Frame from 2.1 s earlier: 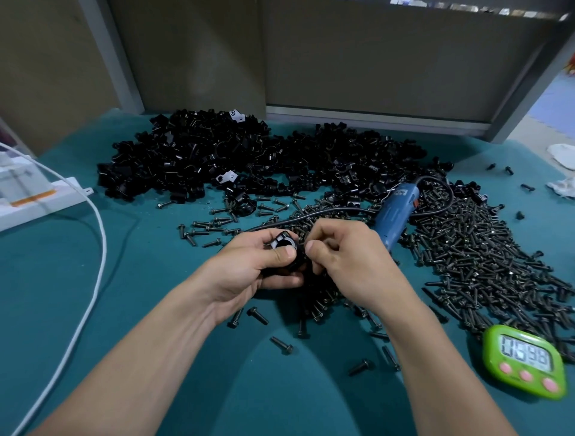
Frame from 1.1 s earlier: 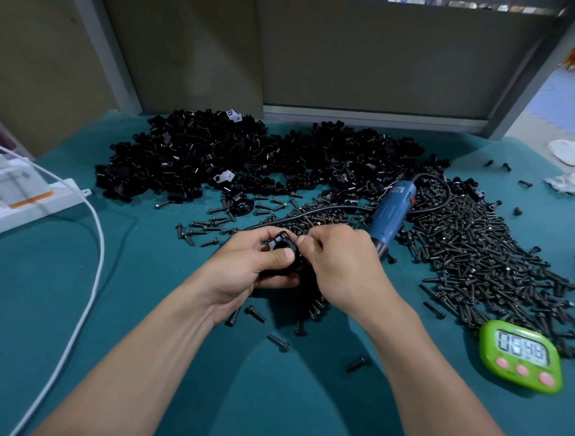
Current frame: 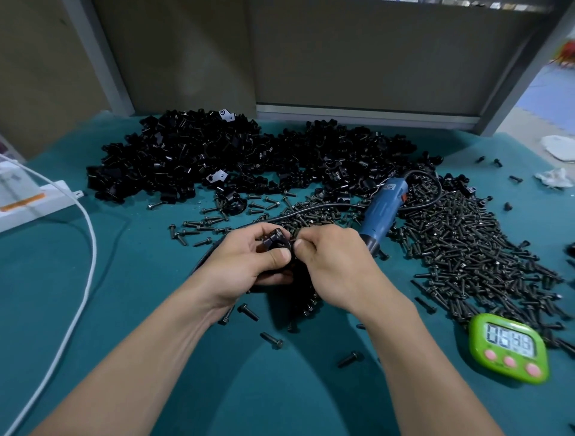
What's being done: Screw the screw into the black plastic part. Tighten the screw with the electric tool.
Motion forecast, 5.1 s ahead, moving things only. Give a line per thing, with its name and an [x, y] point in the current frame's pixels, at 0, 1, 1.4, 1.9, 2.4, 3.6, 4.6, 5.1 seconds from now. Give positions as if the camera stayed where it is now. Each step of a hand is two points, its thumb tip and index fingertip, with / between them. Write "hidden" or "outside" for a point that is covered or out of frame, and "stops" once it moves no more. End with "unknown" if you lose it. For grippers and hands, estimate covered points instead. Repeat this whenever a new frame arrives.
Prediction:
blue electric screwdriver: [379, 218] [377, 183] [384, 179] [388, 175] [391, 172] [386, 174] [386, 165] [387, 164]
black plastic clamp part: [278, 247] [267, 234] [265, 233] [275, 242] [266, 237] [262, 241] stops
left hand: [288, 254]/[290, 240] [278, 239]/[283, 232] [276, 240]/[279, 229] [287, 249]/[290, 239] [276, 244]/[281, 232] [274, 250]/[275, 245] [279, 253]/[279, 244] [278, 254]/[279, 240]
right hand: [297, 239]/[307, 261] [366, 166]/[362, 155] [358, 159]/[372, 157] [352, 166]/[372, 162] [352, 166]/[376, 157] [345, 168]/[369, 156] [345, 161]/[369, 144] [349, 162]/[372, 143]

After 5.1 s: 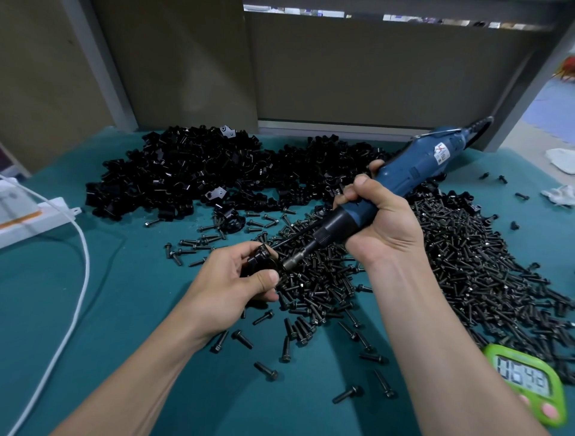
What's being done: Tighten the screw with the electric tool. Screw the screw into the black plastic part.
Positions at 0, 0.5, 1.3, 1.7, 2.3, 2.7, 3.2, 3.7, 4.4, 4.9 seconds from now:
blue electric screwdriver: [386, 187] [385, 189] [380, 194] [388, 171] [403, 172] [383, 181] [385, 181] [346, 220] [335, 210] [350, 216]
black plastic clamp part: [261, 263] [260, 264] [270, 269] [261, 260] [281, 277] [268, 275] [267, 269] [231, 234] [245, 242] [255, 250]
left hand: [275, 276]/[276, 261] [274, 276]/[274, 260] [277, 269]/[279, 264] [283, 275]/[276, 244] [303, 293]/[292, 292] [294, 288]/[281, 278] [294, 284]/[278, 266] [239, 243]/[243, 222] [247, 245]/[263, 225] [251, 252]/[273, 241]
right hand: [348, 183]/[372, 164] [344, 184]/[370, 168] [376, 160]/[368, 165] [366, 150]/[366, 152] [375, 155]/[385, 144] [421, 137]/[367, 156] [440, 147]/[376, 150] [326, 187]/[337, 187] [347, 153]/[310, 180] [377, 149]/[331, 186]

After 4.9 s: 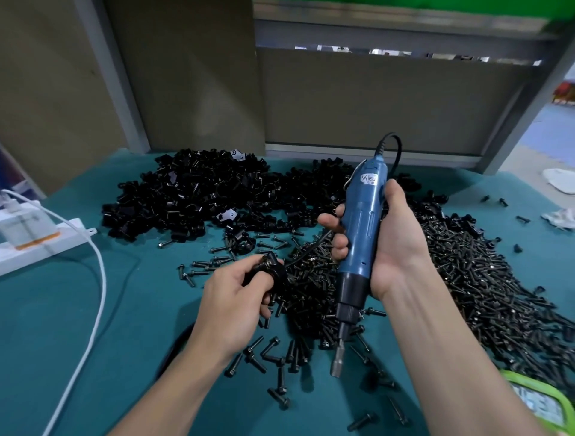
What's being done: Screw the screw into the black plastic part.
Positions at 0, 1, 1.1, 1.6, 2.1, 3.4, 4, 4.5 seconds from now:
blue electric screwdriver: [361, 241] [396, 228] [398, 228] [336, 264] [375, 284] [339, 251] [304, 252] [309, 250]
black plastic clamp part: [269, 273] [262, 277] [259, 275] [272, 263] [511, 290] hidden hidden hidden
left hand: [266, 276]/[286, 264] [264, 276]/[257, 297] [258, 274]/[256, 293] [281, 267]/[286, 260] [509, 327]/[534, 287] [316, 192]/[341, 223] [315, 213]/[321, 211] [309, 211]/[326, 215]
right hand: [385, 178]/[342, 213] [387, 201]/[393, 206] [382, 204]/[387, 208] [320, 242]/[350, 249] [515, 280]/[516, 267] [315, 269]/[346, 222] [276, 285]/[290, 243] [275, 278]/[293, 242]

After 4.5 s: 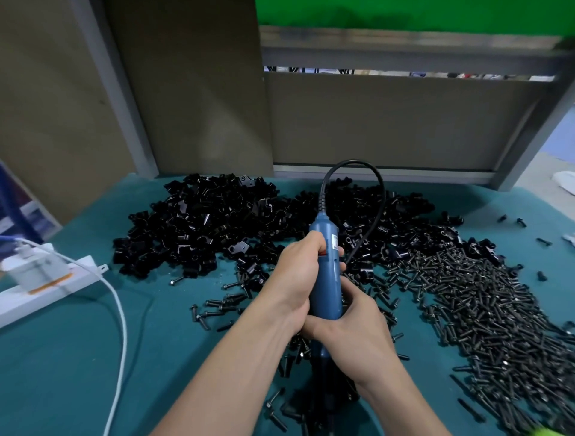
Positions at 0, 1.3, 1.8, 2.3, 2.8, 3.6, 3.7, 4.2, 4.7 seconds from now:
blue electric screwdriver: [326, 295] [396, 306] stops
black plastic clamp part: hidden [227, 236] [296, 282] [295, 279] [291, 279] [256, 284] [256, 285] [260, 291] [287, 294]
black plastic clamp half: hidden hidden hidden hidden hidden hidden hidden [339, 220] [301, 283]
left hand: [324, 251]/[342, 254] [229, 238]/[233, 228] [285, 281]/[298, 273] [291, 292]/[295, 285] [288, 283]/[288, 269] [251, 280]/[269, 272] [252, 283]/[272, 277] [261, 285]/[279, 280] [279, 313]/[295, 296]
right hand: [292, 328]/[309, 284] [298, 272]/[287, 266] [298, 287]/[286, 273] [298, 281]/[295, 278] [299, 292]/[292, 270] [351, 261]/[345, 250] [355, 252]/[352, 233] [334, 235]/[333, 221] [307, 280]/[292, 277]

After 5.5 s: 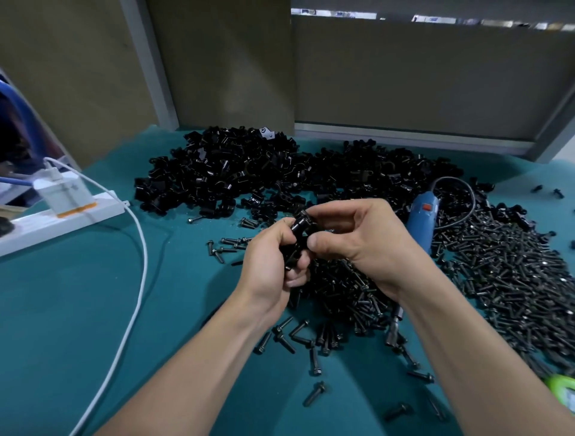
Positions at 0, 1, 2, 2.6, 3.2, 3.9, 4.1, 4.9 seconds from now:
black plastic clamp part: [294, 243] [306, 229] [296, 227] [298, 227] [298, 227] [299, 230] [303, 234] [310, 234]
left hand: [293, 241]/[310, 236] [311, 221]/[319, 215] [300, 218]/[295, 208] [301, 219]/[294, 209] [300, 220]/[294, 210] [302, 221]/[295, 211] [307, 228]/[299, 213] [322, 236]/[312, 212]
right hand: [305, 244]/[305, 212] [301, 247]/[314, 229] [305, 280]/[308, 273] [353, 254]/[342, 256] [321, 274]/[328, 263] [318, 269]/[330, 263] [332, 227]/[341, 233] [322, 228]/[332, 230]

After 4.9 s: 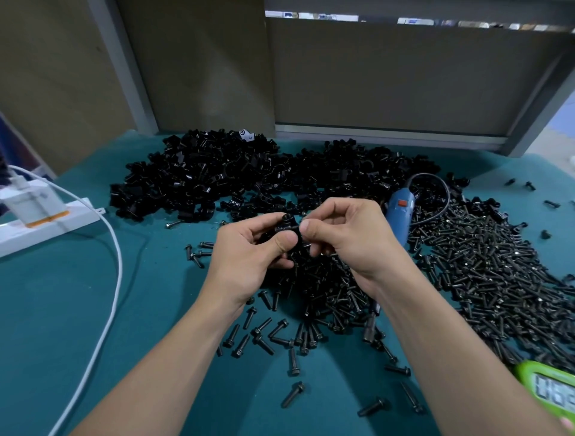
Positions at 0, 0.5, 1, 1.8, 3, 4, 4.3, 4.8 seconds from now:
left hand: [297, 236]/[287, 212] [297, 243]/[296, 217] [295, 240]/[295, 219] [294, 237]/[283, 212] [288, 232]/[286, 211] [291, 234]/[290, 214] [293, 236]/[299, 214] [297, 235]/[302, 216]
right hand: [297, 227]/[306, 229] [295, 226]/[303, 243] [296, 219]/[297, 239] [299, 219]/[296, 233] [298, 217]/[299, 239] [300, 216]/[305, 242] [301, 214]/[312, 252] [302, 219]/[305, 239]

